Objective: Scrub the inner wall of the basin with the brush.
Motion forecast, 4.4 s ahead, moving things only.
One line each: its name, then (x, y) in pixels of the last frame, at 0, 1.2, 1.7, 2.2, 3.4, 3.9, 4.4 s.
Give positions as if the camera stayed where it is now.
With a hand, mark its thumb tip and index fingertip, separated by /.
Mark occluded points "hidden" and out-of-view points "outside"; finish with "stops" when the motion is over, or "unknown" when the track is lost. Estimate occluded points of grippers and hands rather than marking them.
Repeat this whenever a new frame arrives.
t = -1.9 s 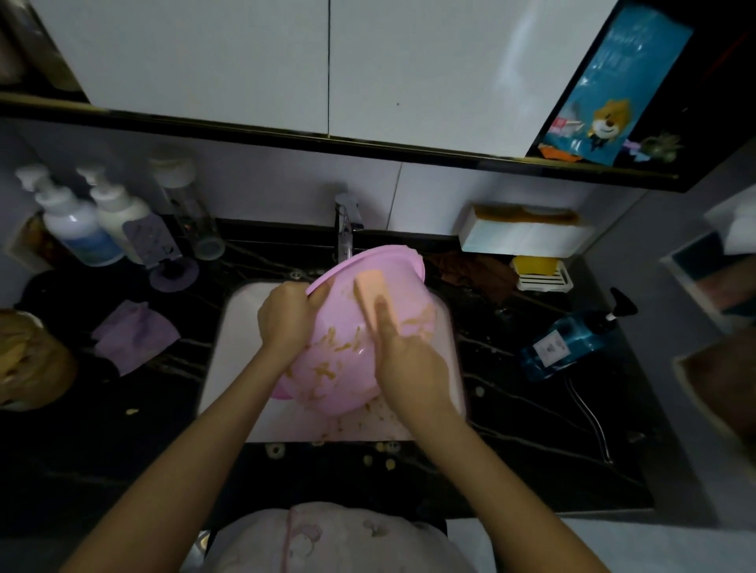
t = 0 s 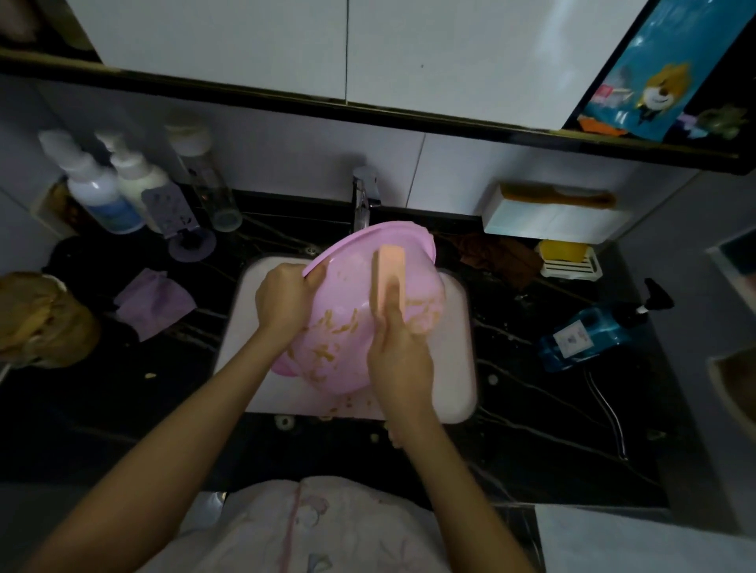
pink plastic basin: (354, 307) (357, 310) (365, 307) (363, 308) (379, 315) (373, 314) (365, 312)
peach long-handled scrub brush: hidden hidden hidden (387, 295) (431, 274) (424, 281) (406, 285)
left hand: (322, 261)/(299, 293) (328, 264)/(311, 298) (332, 260)/(315, 292) (333, 261)/(316, 294) (352, 271)/(339, 298) (343, 272)/(327, 301) (332, 287)/(326, 280)

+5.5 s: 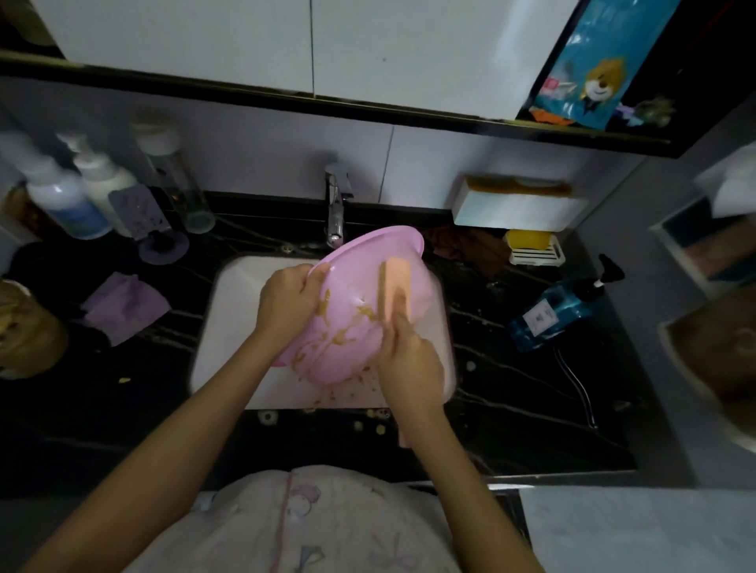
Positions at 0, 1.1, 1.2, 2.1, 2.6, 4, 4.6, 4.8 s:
pink plastic basin: (353, 305) (353, 305) (354, 304) (356, 310) (367, 310) (333, 294) (348, 300) (341, 299)
peach long-handled scrub brush: (396, 297) (366, 289) (419, 289) (390, 284) (429, 287) (391, 250) (414, 276) (360, 287)
left hand: (321, 262)/(309, 297) (323, 263)/(313, 299) (320, 264)/(310, 299) (329, 273)/(315, 309) (340, 276)/(328, 311) (257, 292)/(269, 302) (304, 266)/(302, 296) (301, 260)/(294, 291)
right hand: (384, 323)/(400, 284) (364, 324)/(377, 282) (411, 315)/(428, 278) (388, 310)/(401, 272) (427, 301)/(438, 278) (395, 264)/(400, 232) (415, 291)/(420, 255) (369, 316)/(369, 274)

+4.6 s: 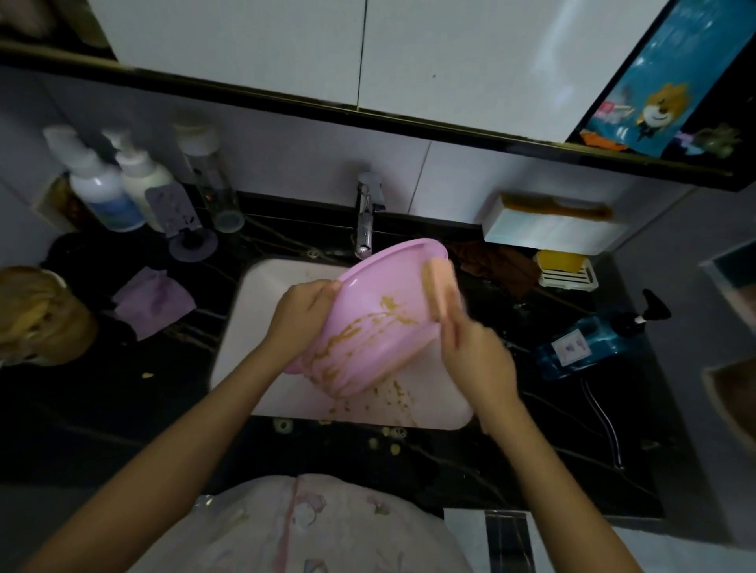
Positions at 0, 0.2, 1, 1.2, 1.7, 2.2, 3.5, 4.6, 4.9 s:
peach long-handled scrub brush: (444, 298) (388, 306) (396, 330) (443, 308) (404, 320) (433, 291) (445, 288) (439, 296) (457, 303)
left hand: (333, 280)/(327, 308) (330, 274)/(320, 304) (334, 270)/(321, 303) (332, 273)/(316, 305) (344, 277)/(326, 308) (338, 274)/(321, 307) (350, 277)/(334, 310) (338, 304)/(326, 328) (355, 283)/(346, 310)
right hand: (444, 314)/(452, 276) (395, 337)/(398, 293) (404, 367)/(413, 322) (432, 323)/(449, 293) (407, 351)/(410, 309) (439, 312)/(440, 288) (455, 302)/(450, 285) (437, 312)/(443, 279) (458, 319)/(462, 285)

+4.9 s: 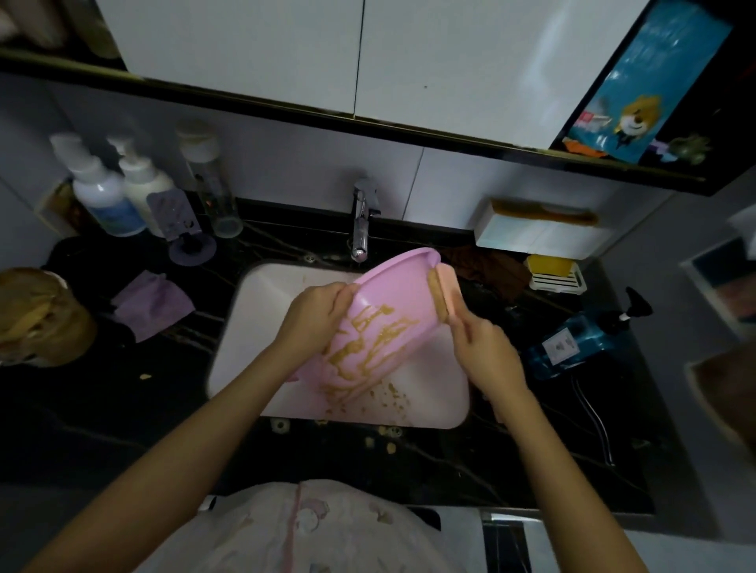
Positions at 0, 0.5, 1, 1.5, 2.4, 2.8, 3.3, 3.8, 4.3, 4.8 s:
pink plastic basin: (376, 325) (356, 317) (356, 314) (359, 316) (360, 317) (362, 316) (365, 316) (360, 314) (362, 310) (365, 307)
peach long-handled scrub brush: (450, 301) (393, 305) (427, 307) (439, 309) (388, 328) (391, 339) (428, 301) (411, 310) (430, 344) (388, 344)
left hand: (352, 282)/(343, 309) (328, 269)/(321, 302) (317, 259)/(299, 293) (326, 260)/(310, 293) (334, 260)/(316, 296) (343, 257)/(322, 293) (348, 255)/(328, 289) (340, 248)/(315, 283) (334, 244)/(312, 280) (336, 252)/(314, 288)
right hand: (452, 317)/(455, 285) (399, 336)/(404, 293) (421, 328)/(438, 294) (429, 319)/(439, 293) (405, 363)/(400, 318) (405, 373)/(403, 323) (427, 324)/(441, 286) (400, 338)/(418, 303) (423, 348)/(435, 332) (381, 341)/(385, 331)

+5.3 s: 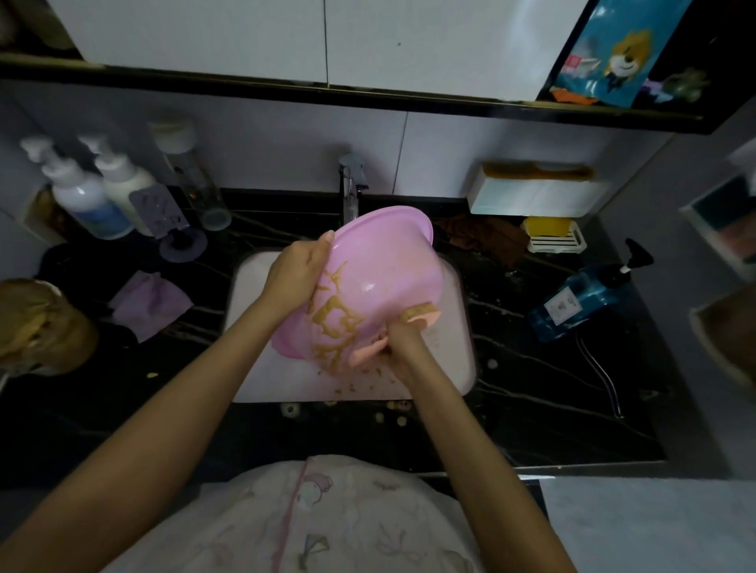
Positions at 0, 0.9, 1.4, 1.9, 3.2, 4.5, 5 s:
peach long-handled scrub brush: (408, 325) (390, 336) (368, 338) (376, 343) (377, 358) (385, 331) (410, 320)
right hand: (369, 316)/(391, 315) (358, 333)/(354, 328) (344, 346)/(342, 342) (344, 347)/(339, 346) (370, 364)/(374, 349) (370, 327)/(388, 320) unknown

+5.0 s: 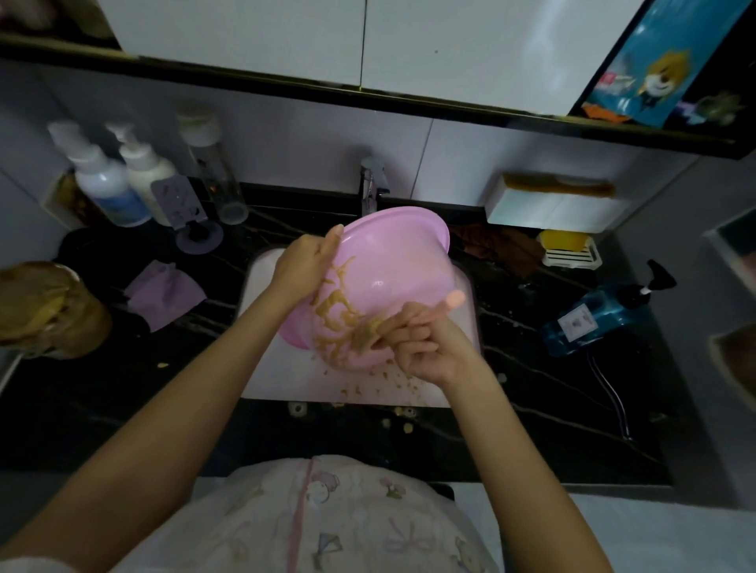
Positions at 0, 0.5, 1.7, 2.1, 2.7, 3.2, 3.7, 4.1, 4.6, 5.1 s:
pink plastic basin: (372, 286) (363, 287) (367, 304) (375, 303) (375, 306) (371, 303) (371, 307) (377, 303) (380, 302) (373, 298)
peach long-handled scrub brush: (426, 327) (454, 317) (403, 292) (463, 276) (450, 294) (458, 281) (410, 298) (446, 287) (428, 285) (404, 309)
left hand: (340, 226)/(321, 267) (311, 238)/(298, 268) (341, 259)/(333, 283) (347, 257)/(338, 279) (349, 260)/(340, 283) (332, 257)/(333, 274) (341, 261)/(336, 282) (359, 257)/(347, 277) (358, 252)/(341, 280) (349, 246)/(330, 275)

